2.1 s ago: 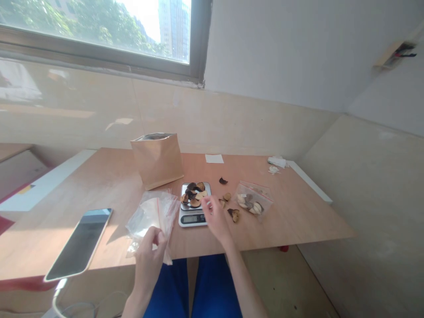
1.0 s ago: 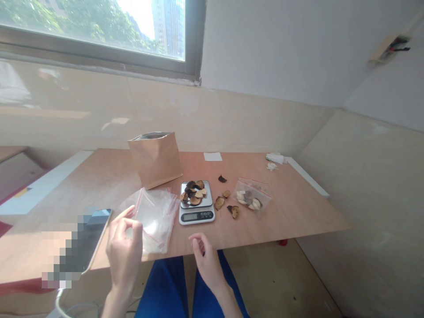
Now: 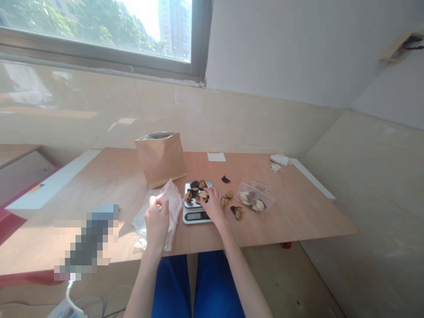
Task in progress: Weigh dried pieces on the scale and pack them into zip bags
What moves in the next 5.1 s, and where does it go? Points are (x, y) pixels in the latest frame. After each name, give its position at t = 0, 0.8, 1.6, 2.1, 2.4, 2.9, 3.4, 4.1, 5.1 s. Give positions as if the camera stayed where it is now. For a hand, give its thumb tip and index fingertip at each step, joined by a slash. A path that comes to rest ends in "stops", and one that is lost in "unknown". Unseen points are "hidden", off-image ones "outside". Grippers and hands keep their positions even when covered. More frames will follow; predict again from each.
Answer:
clear zip bag with red seal: (168, 203) (170, 206) (168, 207) (168, 208) (169, 208) (170, 208) (167, 209) (171, 212) (194, 226)
bunch of dried slices: (197, 192) (197, 191) (192, 190) (192, 193) (197, 186) (169, 210) (170, 209) (170, 212) (197, 233)
left hand: (165, 199)/(163, 206) (166, 203)/(164, 209) (160, 202)/(162, 209) (159, 203)/(158, 212) (160, 202)/(161, 211) (159, 203)/(162, 198) (154, 209)/(152, 214) (158, 208)/(157, 212) (167, 212)/(172, 210)
right hand: (203, 198)/(203, 190) (206, 198)/(201, 193) (185, 189)/(186, 177) (190, 194)/(188, 189) (194, 184)/(194, 183) (167, 200)/(165, 202) (204, 191)/(199, 188) (184, 196)/(180, 188) (225, 207)/(217, 211)

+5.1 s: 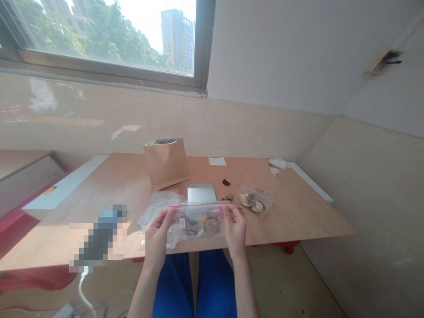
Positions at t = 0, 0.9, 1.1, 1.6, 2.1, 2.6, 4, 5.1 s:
clear zip bag with red seal: (197, 223) (199, 222) (200, 223) (201, 224) (204, 227) (204, 229) (202, 231) (198, 225)
left hand: (173, 209)/(177, 209) (176, 210)/(178, 212) (181, 211)/(181, 212) (181, 211)/(181, 212) (182, 215)/(182, 218) (187, 220)/(186, 216) (195, 219)/(196, 218) (192, 214)/(192, 213)
right hand: (225, 205)/(218, 209) (221, 208)/(217, 213) (223, 207)/(219, 210) (222, 209)/(218, 208) (223, 211)/(219, 213) (218, 215)/(216, 216) (205, 217)/(204, 218) (203, 209)/(196, 214)

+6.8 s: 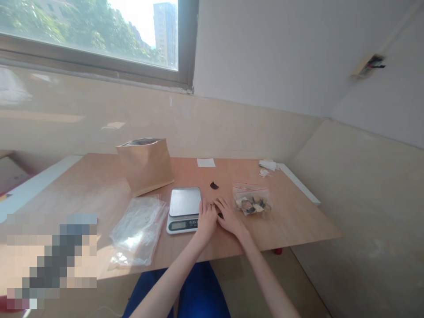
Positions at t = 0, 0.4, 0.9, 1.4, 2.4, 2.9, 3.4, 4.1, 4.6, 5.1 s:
brown paper pouch: (146, 166) (146, 166) (146, 166) (146, 166) (157, 184) (156, 191) (155, 192) (157, 188) (149, 173) (149, 174)
pair of tan dried slices: (210, 208) (205, 199) (182, 199) (186, 198) (186, 198) hidden hidden hidden hidden hidden
brown and black dried slice: (220, 214) (225, 212) (211, 195) (191, 199) (191, 199) hidden hidden hidden hidden hidden
dark dried slice: (214, 185) (214, 185) (213, 185) (192, 192) (192, 192) hidden hidden hidden hidden hidden
bunch of brown dried slices: hidden hidden hidden hidden hidden hidden hidden (163, 197) (184, 200) (184, 203)
left hand: (211, 211)/(215, 205) (203, 200)/(207, 197) (180, 196)/(184, 193) (134, 151)/(127, 140) (137, 185)/(139, 182) (141, 204)/(143, 201) (142, 206)/(144, 205) (142, 193)/(142, 190) (128, 158)/(127, 159) (127, 162)/(126, 163)
right hand: (217, 212)/(212, 200) (223, 210)/(223, 213) (209, 187)/(207, 195) (205, 184)/(202, 181) (196, 200)/(200, 192) (155, 204)/(147, 200) unknown

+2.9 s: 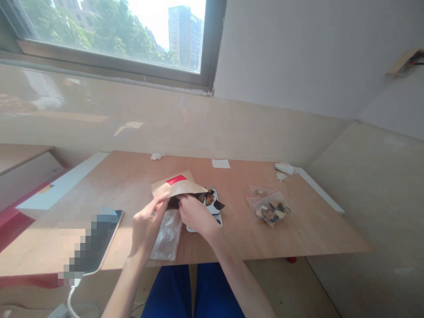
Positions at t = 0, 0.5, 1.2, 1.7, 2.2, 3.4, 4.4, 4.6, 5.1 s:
brown paper pouch: (178, 189) (177, 191) (178, 186) (171, 172) (171, 172) (169, 167) stops
bunch of brown dried slices: hidden hidden (187, 195) (204, 200) stops
left hand: (167, 201)/(168, 198) (168, 203)/(169, 202) (169, 191)/(167, 188) (155, 157)/(153, 158) (155, 161)/(152, 162) (147, 168)/(140, 161) (182, 228)/(180, 231) stops

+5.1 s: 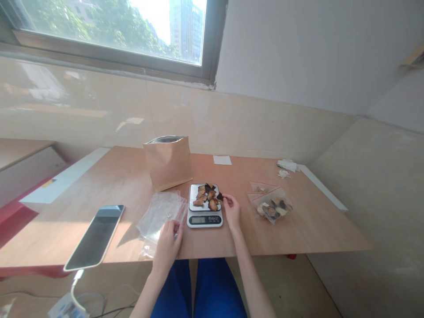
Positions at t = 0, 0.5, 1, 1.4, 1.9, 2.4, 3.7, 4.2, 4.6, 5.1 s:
clear zip bag with red seal: (163, 218) (162, 217) (163, 221) (173, 230) (170, 214) (178, 204) (178, 205) (178, 206) (182, 206) (182, 207)
bunch of brown dried slices: (207, 197) (207, 197) (207, 197) (207, 197) (207, 197) (206, 196) (201, 191) (211, 186) (184, 209) (182, 207)
dark curved dried slice: (221, 197) (232, 198) stops
left hand: (181, 225)/(181, 230) (181, 225)/(179, 233) (174, 232)/(174, 235) (152, 224)/(151, 234) (164, 201)/(163, 210) (173, 189)/(176, 194) (165, 194)/(170, 193) (167, 195)/(171, 200) stops
right hand: (226, 198)/(223, 195) (233, 221)/(230, 215) (176, 226)/(173, 228) (199, 219)/(195, 220) (231, 203)/(231, 197) (209, 201)/(214, 192) (194, 196)/(193, 193) (202, 182)/(199, 182) (181, 197)/(174, 199) (208, 193)/(205, 189)

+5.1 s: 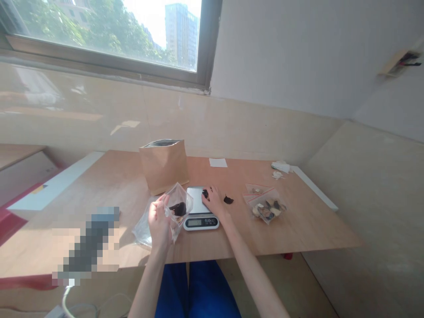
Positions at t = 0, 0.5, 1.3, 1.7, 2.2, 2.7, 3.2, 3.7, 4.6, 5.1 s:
clear zip bag with red seal: (178, 209) (183, 216) (191, 217) (200, 224) (200, 230) (199, 227) stops
bunch of brown dried slices: (178, 209) (186, 211) (198, 219) (203, 229) (205, 236) (202, 233) (201, 231) (199, 229) (203, 233) (203, 232)
left hand: (164, 198)/(166, 201) (174, 201)/(173, 207) (176, 208)/(172, 204) (177, 208)/(181, 209) (172, 211)/(178, 212) (172, 212)/(176, 215) (172, 213)/(175, 214) (170, 212)/(173, 213) (181, 218)/(185, 216) (181, 218)/(184, 218)
right hand: (204, 195)/(201, 191) (182, 188)/(180, 187) (211, 206)/(201, 203) (224, 204)/(224, 212) (234, 209)/(222, 213) (232, 212)/(223, 212) (228, 214)/(222, 213) (229, 214)/(222, 212) (228, 215)/(223, 217) (225, 216)/(220, 217)

